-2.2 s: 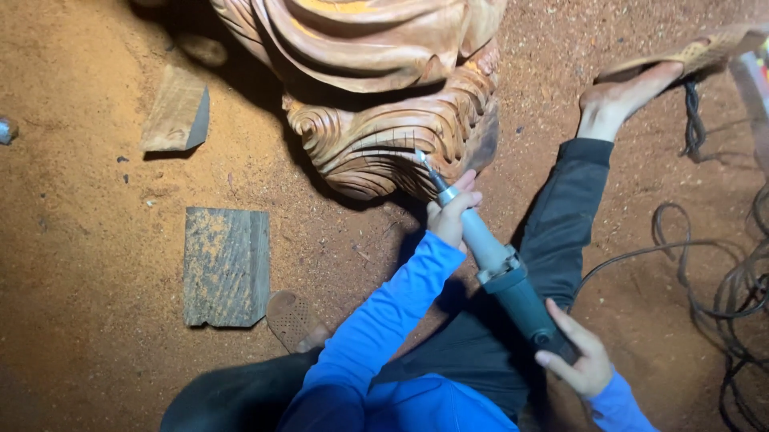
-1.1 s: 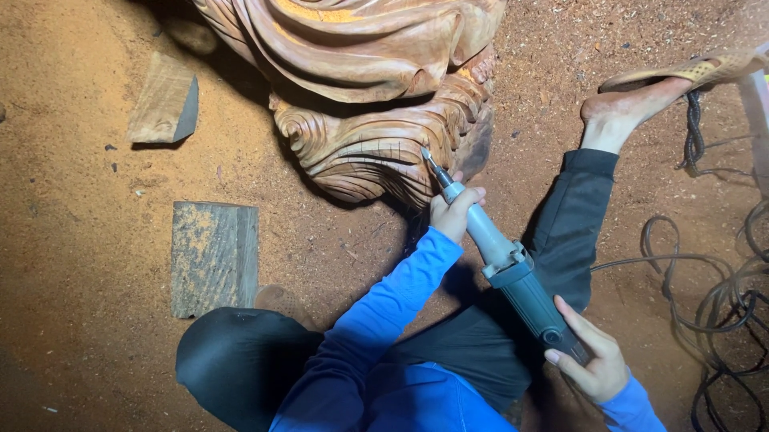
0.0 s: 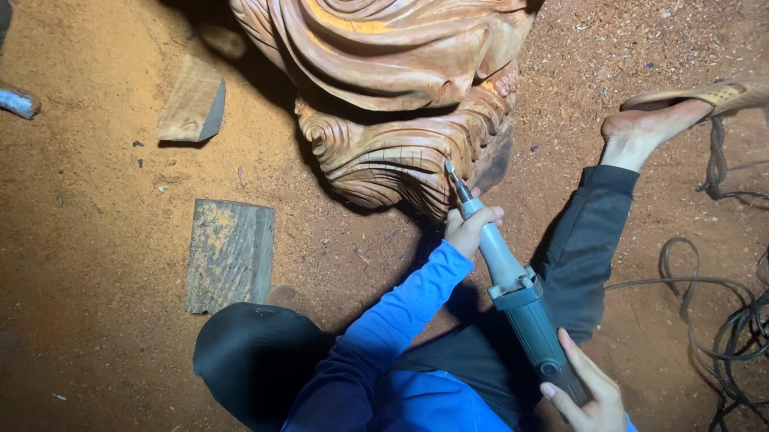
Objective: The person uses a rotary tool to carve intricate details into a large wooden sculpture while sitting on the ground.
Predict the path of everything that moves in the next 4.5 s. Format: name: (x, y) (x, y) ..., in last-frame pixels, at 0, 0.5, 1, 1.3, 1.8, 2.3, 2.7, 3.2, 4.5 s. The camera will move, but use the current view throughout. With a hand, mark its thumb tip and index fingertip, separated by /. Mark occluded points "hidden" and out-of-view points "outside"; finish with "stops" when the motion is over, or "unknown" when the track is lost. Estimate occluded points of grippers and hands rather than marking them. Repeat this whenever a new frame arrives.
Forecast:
teal and grey rotary carving tool: (517, 290) (512, 294) (514, 305) (519, 301) (523, 294) (522, 293) (511, 314) (516, 332) (530, 293)
left hand: (499, 211)/(486, 199) (495, 210)/(481, 195) (497, 223)/(478, 197) (499, 220)/(483, 201) (500, 212)/(480, 193) (499, 211)/(486, 200) (531, 247)/(526, 246) (518, 270)/(522, 263) (499, 201)/(493, 199)
right hand: (545, 387)/(563, 335) (538, 389)/(558, 338) (540, 403)/(561, 349) (550, 399)/(568, 347) (554, 390)/(572, 340) (556, 386)/(572, 336) (512, 399)/(538, 357) outside (568, 402)/(582, 341)

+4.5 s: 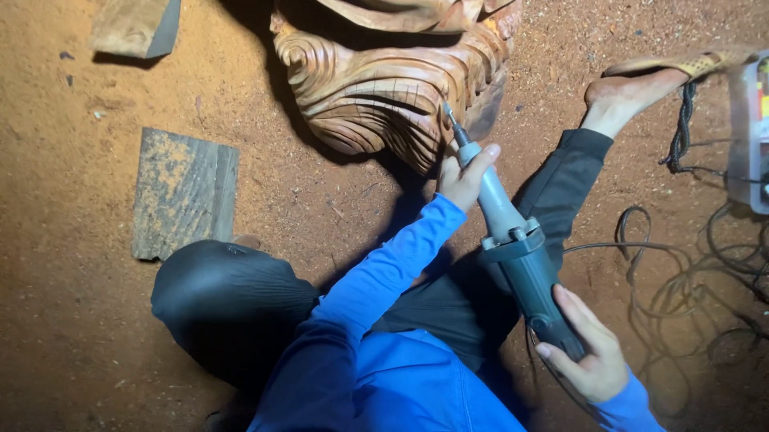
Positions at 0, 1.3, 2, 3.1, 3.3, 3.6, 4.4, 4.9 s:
teal and grey rotary carving tool: (513, 246) (518, 247) (516, 254) (519, 254) (522, 249) (495, 268) (460, 295) (479, 288)
left hand: (493, 150)/(483, 151) (495, 155)/(480, 158) (491, 163)/(472, 145) (491, 168)/(465, 142) (497, 160)/(477, 138) (497, 177)/(505, 163) (481, 228)/(482, 222) (493, 212)/(483, 217)
right hand: (538, 349)/(557, 292) (554, 365)/(569, 300) (550, 370)/(564, 307) (556, 369)/(569, 306) (553, 366)/(569, 305) (513, 369)/(542, 313) (546, 184)/(577, 161) (504, 379)/(504, 302)

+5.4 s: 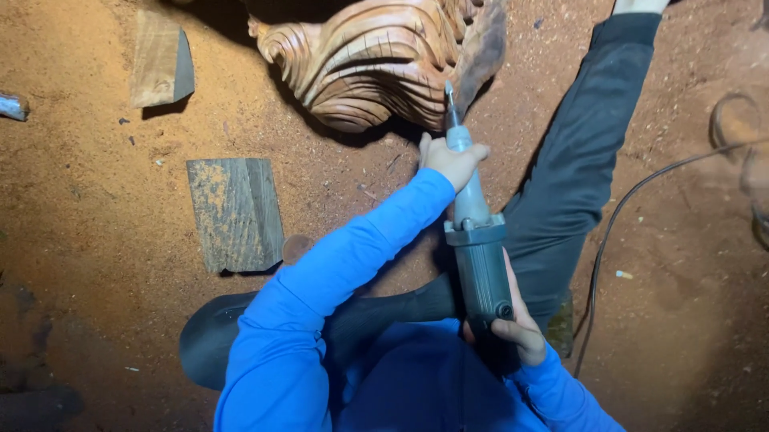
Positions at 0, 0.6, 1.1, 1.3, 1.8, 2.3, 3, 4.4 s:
teal and grey rotary carving tool: (476, 233) (464, 232) (449, 231) (443, 229) (432, 221) (419, 214) (455, 233) (432, 231)
left hand: (487, 150)/(469, 156) (477, 150)/(458, 142) (460, 146)/(435, 118) (455, 144)/(434, 141) (439, 136)/(423, 140) (418, 130)/(422, 112) (477, 149)/(463, 155) (429, 137)/(418, 128)
right hand: (493, 321)/(502, 248) (473, 323)/(489, 247) (453, 324)/(477, 243) (446, 319)/(472, 239) (433, 312)/(461, 233) (420, 301)/(449, 224) (457, 324)/(478, 242) (441, 326)/(459, 241)

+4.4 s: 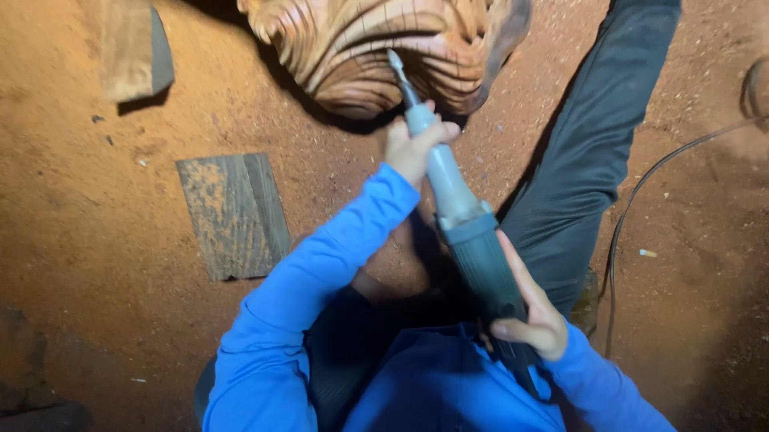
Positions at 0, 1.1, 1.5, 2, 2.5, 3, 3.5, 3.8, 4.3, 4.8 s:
teal and grey rotary carving tool: (469, 229) (503, 220) (484, 213) (471, 205) (484, 216) (492, 207) (489, 204) (486, 202) (472, 201) (459, 198)
left hand: (459, 124)/(442, 113) (504, 122)/(485, 130) (481, 112)/(463, 122) (461, 107)/(447, 111) (478, 115)/(460, 121) (490, 109)/(471, 103) (482, 110)/(470, 112) (476, 101)/(465, 103) (460, 102)/(454, 99) (448, 103)/(442, 98)
right hand: (491, 336)/(501, 240) (540, 336)/(538, 236) (513, 329)/(521, 227) (500, 316)/(508, 217) (503, 317)/(519, 223) (523, 307)/(523, 215) (510, 306)/(522, 208) (504, 304)/(528, 200) (491, 298)/(512, 203) (485, 304)/(497, 205)

